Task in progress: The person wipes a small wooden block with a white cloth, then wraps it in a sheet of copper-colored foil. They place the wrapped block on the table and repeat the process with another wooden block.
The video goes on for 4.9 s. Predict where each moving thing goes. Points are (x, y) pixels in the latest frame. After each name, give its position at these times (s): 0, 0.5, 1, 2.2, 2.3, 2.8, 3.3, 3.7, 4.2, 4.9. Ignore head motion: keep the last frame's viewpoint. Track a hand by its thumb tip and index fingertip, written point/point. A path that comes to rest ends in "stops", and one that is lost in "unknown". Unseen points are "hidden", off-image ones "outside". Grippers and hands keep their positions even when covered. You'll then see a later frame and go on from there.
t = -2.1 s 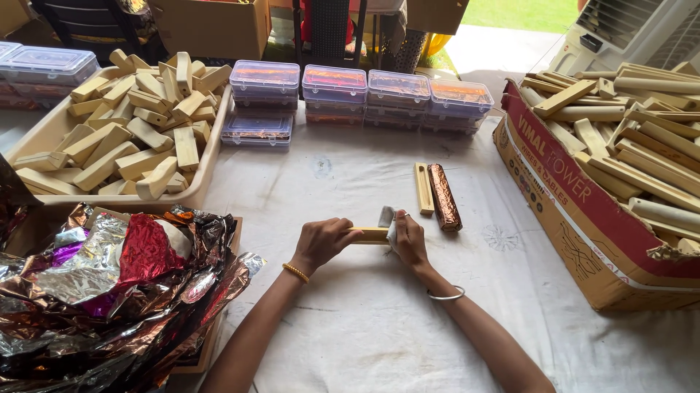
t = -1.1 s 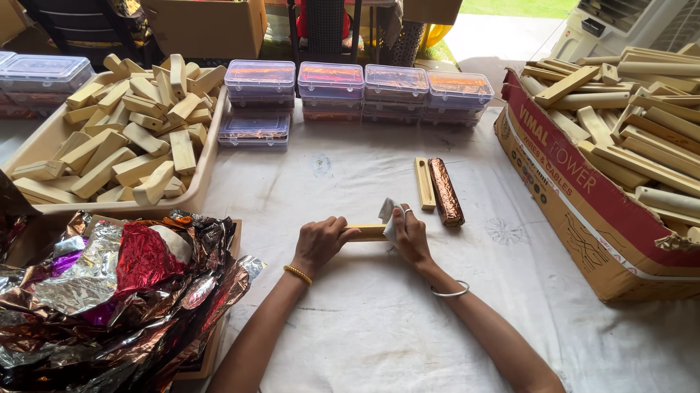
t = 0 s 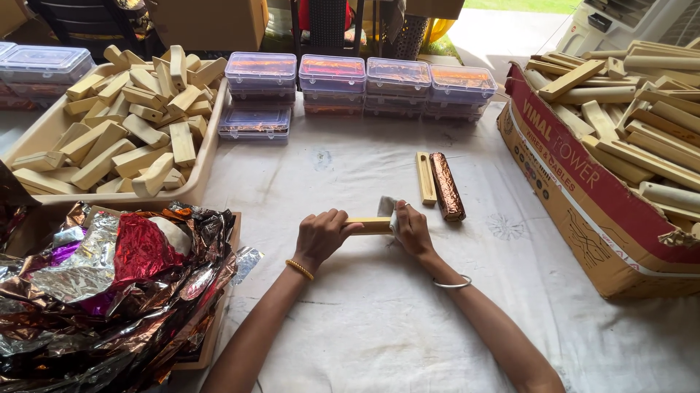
slotted wooden block: (367, 226) (366, 226) (380, 225) (381, 222) (382, 221) (381, 221) (376, 221) (392, 217) (392, 219) (377, 223)
small white cloth: (389, 213) (392, 215) (368, 222) (364, 228) (372, 230) (376, 221) (380, 213) hidden hidden (380, 215)
left hand: (362, 227)/(341, 226) (360, 238)/(350, 217) (374, 234)/(359, 206) (374, 237)/(369, 209) (374, 239)/(368, 209) (375, 240)/(372, 208) (372, 236)/(366, 201) (369, 230)/(393, 221) (366, 228)/(391, 223) (369, 240)/(360, 198)
right hand: (401, 202)/(396, 218) (398, 211)/(398, 207) (367, 233)/(365, 209) (372, 228)/(365, 216) (376, 229)/(369, 214) (371, 232)/(363, 217) (389, 219)/(381, 206) (384, 225)/(372, 215) (387, 223)/(376, 213) (395, 219)/(382, 205)

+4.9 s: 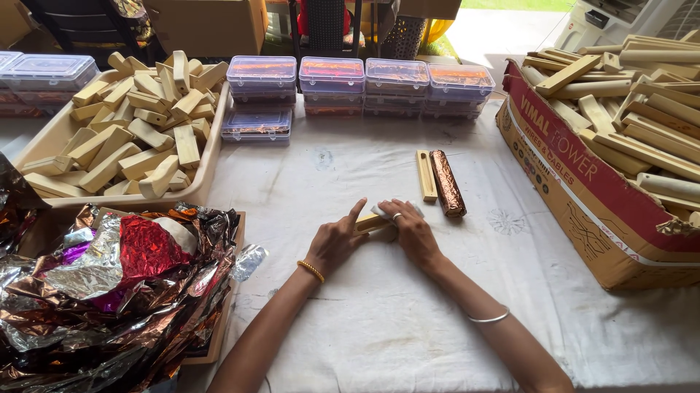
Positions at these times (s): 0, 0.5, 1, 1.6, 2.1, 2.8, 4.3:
slotted wooden block: (377, 219) (376, 217) (388, 216) (390, 212) (384, 216) stops
small white cloth: (380, 212) (389, 205) (366, 223) (369, 221) (395, 209) (381, 212) (379, 215)
left hand: (369, 237)/(360, 195) (371, 235)/(354, 190) (371, 235)/(367, 203) (368, 241)/(368, 211) stops
right hand: (395, 216)/(381, 202) (390, 222)/(383, 212) (367, 240)/(363, 227) (374, 231)/(373, 223) (396, 216)/(393, 209) (392, 219)/(388, 211) (390, 218)/(382, 218)

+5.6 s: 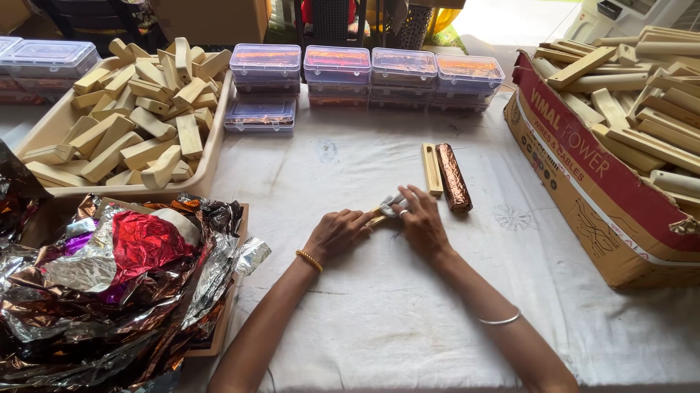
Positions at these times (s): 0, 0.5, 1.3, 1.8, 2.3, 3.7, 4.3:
small white cloth: (392, 205) (373, 206) (393, 196) (365, 208) (379, 202) (355, 207) (381, 196)
left hand: (371, 230)/(370, 216) (364, 215)/(366, 210) (365, 223)/(367, 211) (366, 225)/(368, 216) (363, 217)/(367, 199) (360, 228)/(360, 193) (364, 223)/(365, 203)
right hand: (405, 211)/(396, 208) (390, 214)/(377, 200) (407, 205)/(390, 190) (381, 219)/(365, 203) (384, 224)/(378, 196) (377, 227)/(359, 209) (398, 215)/(388, 192)

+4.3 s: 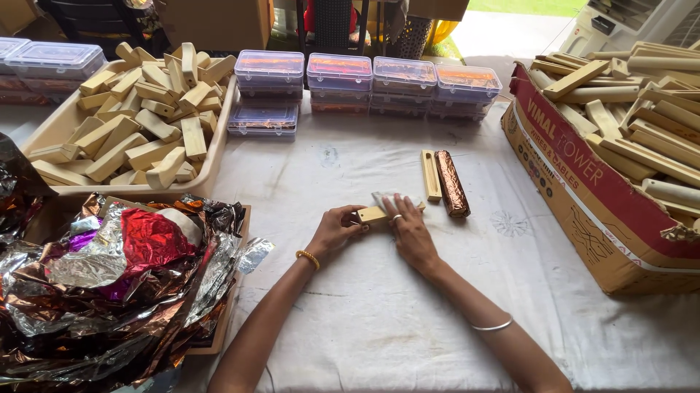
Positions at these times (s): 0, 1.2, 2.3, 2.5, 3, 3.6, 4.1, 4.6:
small white cloth: (382, 201) (400, 205) (377, 217) (383, 216) (406, 210) (389, 212) (399, 213) (412, 207)
left hand: (364, 227)/(365, 208) (362, 214)/(358, 195) (371, 222)/(368, 202) (373, 223)/(370, 198) (370, 234)/(370, 209) (363, 217)/(363, 210) (368, 219)/(365, 211) (377, 221)/(371, 213)
right hand: (398, 220)/(388, 196) (405, 216)/(400, 200) (381, 224)/(378, 198) (387, 220)/(385, 197) (410, 216)/(405, 196) (391, 222)/(389, 202) (405, 205)/(403, 204) (426, 200)/(415, 203)

